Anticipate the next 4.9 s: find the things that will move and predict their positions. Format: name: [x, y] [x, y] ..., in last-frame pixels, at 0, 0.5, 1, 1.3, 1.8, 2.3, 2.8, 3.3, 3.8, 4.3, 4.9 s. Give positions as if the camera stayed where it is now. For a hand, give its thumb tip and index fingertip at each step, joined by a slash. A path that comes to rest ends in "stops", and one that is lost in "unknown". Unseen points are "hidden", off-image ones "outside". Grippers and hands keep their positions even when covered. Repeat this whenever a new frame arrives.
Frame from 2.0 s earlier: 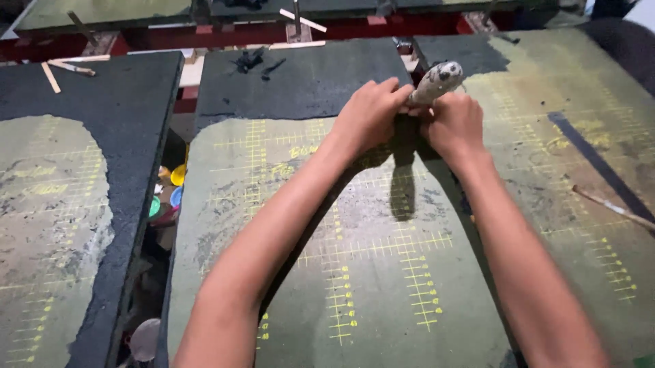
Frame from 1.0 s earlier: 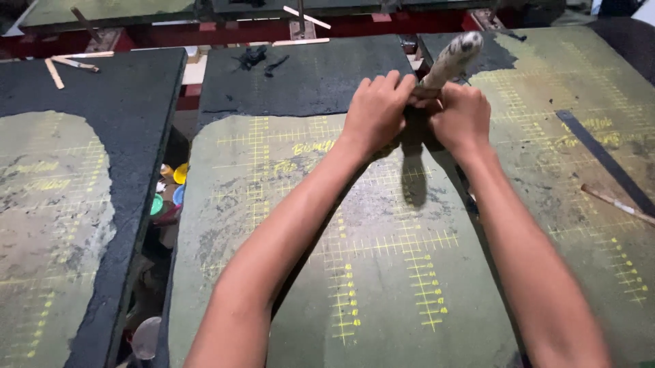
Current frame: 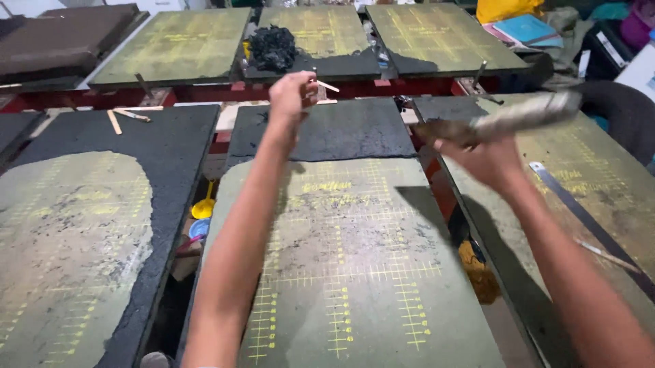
metal scraper with a worn white handle: [491, 124] [334, 212] [323, 164] [309, 170] [302, 174] [304, 190] [252, 175] [246, 172] [257, 161] [291, 144] [283, 147]
left hand: [310, 80]/[316, 79] [272, 164]/[274, 162] [264, 166]/[268, 158] [257, 164]/[260, 147] [245, 156]/[249, 146] [226, 155]/[225, 147] [203, 141]/[226, 151] [192, 137]/[221, 146] [198, 130]/[219, 143] [230, 178]/[226, 176] [219, 177]/[228, 184]
right hand: [454, 139]/[460, 132] [331, 192]/[326, 186] [324, 176]/[315, 163] [314, 172]/[301, 163] [305, 169]/[296, 164] [292, 158]/[283, 155] [262, 182]/[243, 175] [240, 178]/[223, 174] [237, 164]/[225, 157] [258, 137]/[267, 135] [247, 143]/[256, 141]

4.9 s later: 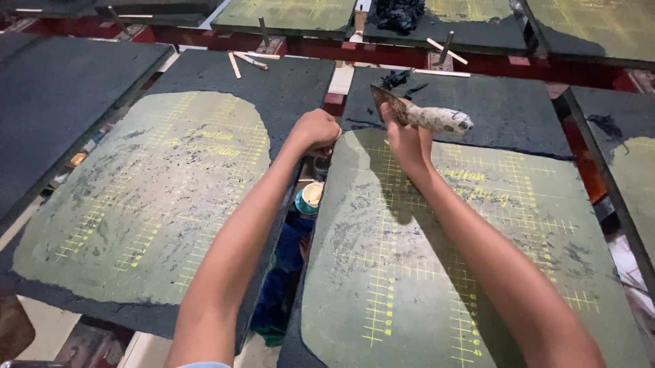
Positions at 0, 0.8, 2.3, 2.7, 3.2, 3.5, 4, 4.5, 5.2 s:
metal scraper with a worn white handle: [418, 116] [392, 134] [369, 141] [376, 137] [384, 110] [380, 129] [387, 127] [372, 106] [378, 118]
left hand: [333, 137]/[339, 145] [323, 108]/[327, 101] [325, 96]/[321, 106] [320, 87]/[314, 106] [327, 110]/[331, 103] [332, 119]/[335, 107] [330, 122]/[340, 108] [343, 130]/[357, 122] [346, 134]/[359, 119]
right hand: [382, 105]/[385, 105] [363, 126]/[361, 120] [367, 139]/[353, 130] [370, 141]/[351, 133] [372, 130]/[353, 130] [373, 129]/[358, 128] [378, 134]/[359, 131] [375, 125]/[367, 123] [374, 135]/[377, 126]

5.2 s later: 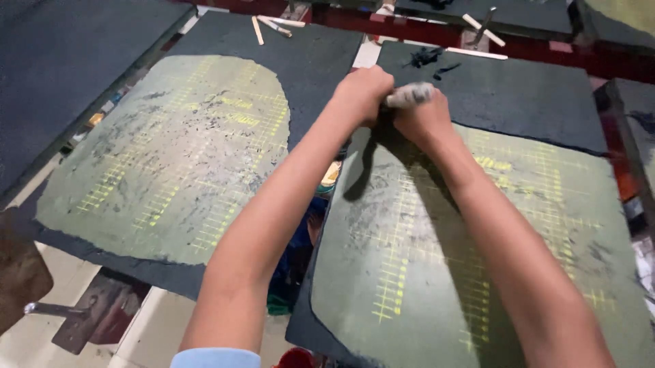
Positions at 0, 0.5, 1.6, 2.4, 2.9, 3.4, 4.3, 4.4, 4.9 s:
metal scraper with a worn white handle: [401, 98] [394, 117] [398, 112] [400, 108] [392, 90] [395, 102] [398, 81] [399, 76] [398, 85]
left hand: [367, 113]/[381, 98] [363, 121]/[371, 117] [361, 110]/[368, 107] [362, 107]/[369, 105] [355, 97]/[363, 94] [356, 98]/[363, 101] [362, 85]/[364, 87] [361, 84]/[363, 84] [360, 93]/[367, 96]
right hand: [396, 116]/[400, 107] [410, 126]/[403, 126] [408, 116]/[398, 118] [411, 114]/[405, 118] [410, 108]/[411, 108] [409, 105]/[404, 107] [406, 96]/[407, 95] [406, 103]/[408, 98] [406, 93]/[406, 91]

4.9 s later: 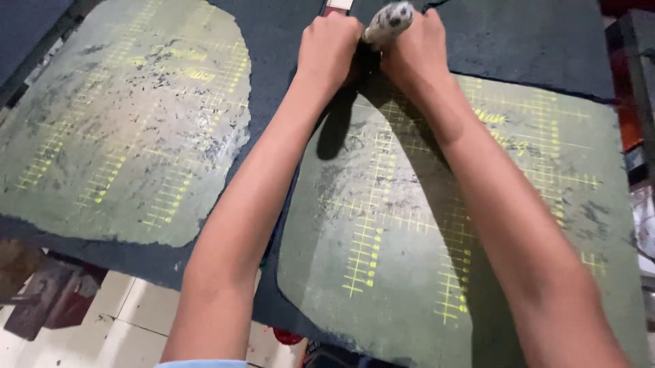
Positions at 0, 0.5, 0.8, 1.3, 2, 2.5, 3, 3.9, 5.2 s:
metal scraper with a worn white handle: [383, 28] [373, 56] [379, 35] [374, 42] [417, 37] [371, 104] [412, 10] [453, 40] [572, 313]
left hand: [337, 39]/[346, 42] [335, 56]/[345, 53] [333, 39]/[340, 40] [332, 41]/[338, 45] [372, 53]/[371, 46] [382, 65]/[383, 72] [377, 36]/[377, 38] [403, 74]/[411, 67] [487, 260]/[520, 218]
right hand: [392, 37]/[392, 34] [389, 62]/[383, 60] [389, 40]/[388, 30] [388, 47]/[387, 52] [420, 70]/[425, 57] [406, 90]/[400, 78] [425, 45]/[444, 53] [446, 78]/[461, 83] outside/[604, 321]

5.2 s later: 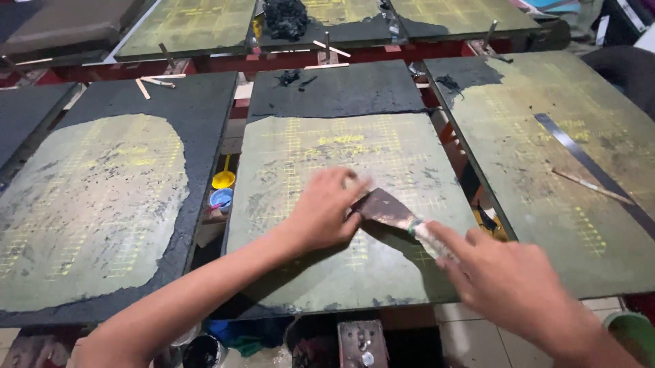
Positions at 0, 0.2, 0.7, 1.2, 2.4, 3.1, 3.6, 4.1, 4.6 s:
metal scraper with a worn white handle: [409, 223] [441, 199] [400, 158] [402, 78] [375, 137] [383, 134] [380, 136] [374, 129] [375, 130]
left hand: [362, 215]/[370, 182] [366, 205]/[355, 162] [326, 171]/[318, 155] [322, 169]/[302, 147] [349, 94]/[344, 101] [343, 109]/[348, 107] stops
right hand: [440, 261]/[428, 221] [467, 217]/[466, 197] [372, 153]/[404, 133] [363, 78]/[386, 95] [368, 170]/[372, 164] [373, 158]/[381, 153] [369, 159]/[379, 154] [355, 153]/[369, 148] [354, 153]/[369, 149]

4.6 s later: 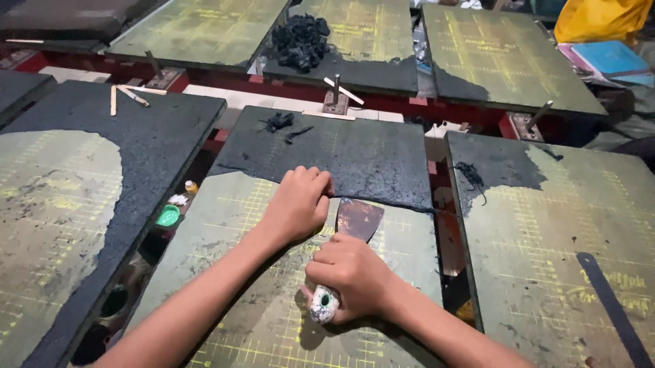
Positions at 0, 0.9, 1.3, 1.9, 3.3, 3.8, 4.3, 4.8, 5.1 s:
metal scraper with a worn white handle: [343, 256] [347, 254] [395, 277] [409, 273] [395, 296] [427, 283] [423, 285] [406, 289] [407, 268]
left hand: [322, 194]/[325, 195] [325, 192]/[326, 187] [328, 191]/[328, 190] [329, 191]/[329, 190] [331, 189]/[329, 188] [332, 189]/[329, 188] [331, 189]/[331, 188] [325, 189]/[330, 190] [305, 184]/[326, 175]
right hand: [305, 287]/[328, 284] [351, 240]/[346, 222] [407, 261]/[375, 231] [425, 264]/[391, 224] [418, 278]/[383, 240] [466, 267]/[402, 233] [462, 275]/[409, 231] [429, 263]/[398, 232] [424, 244]/[399, 209]

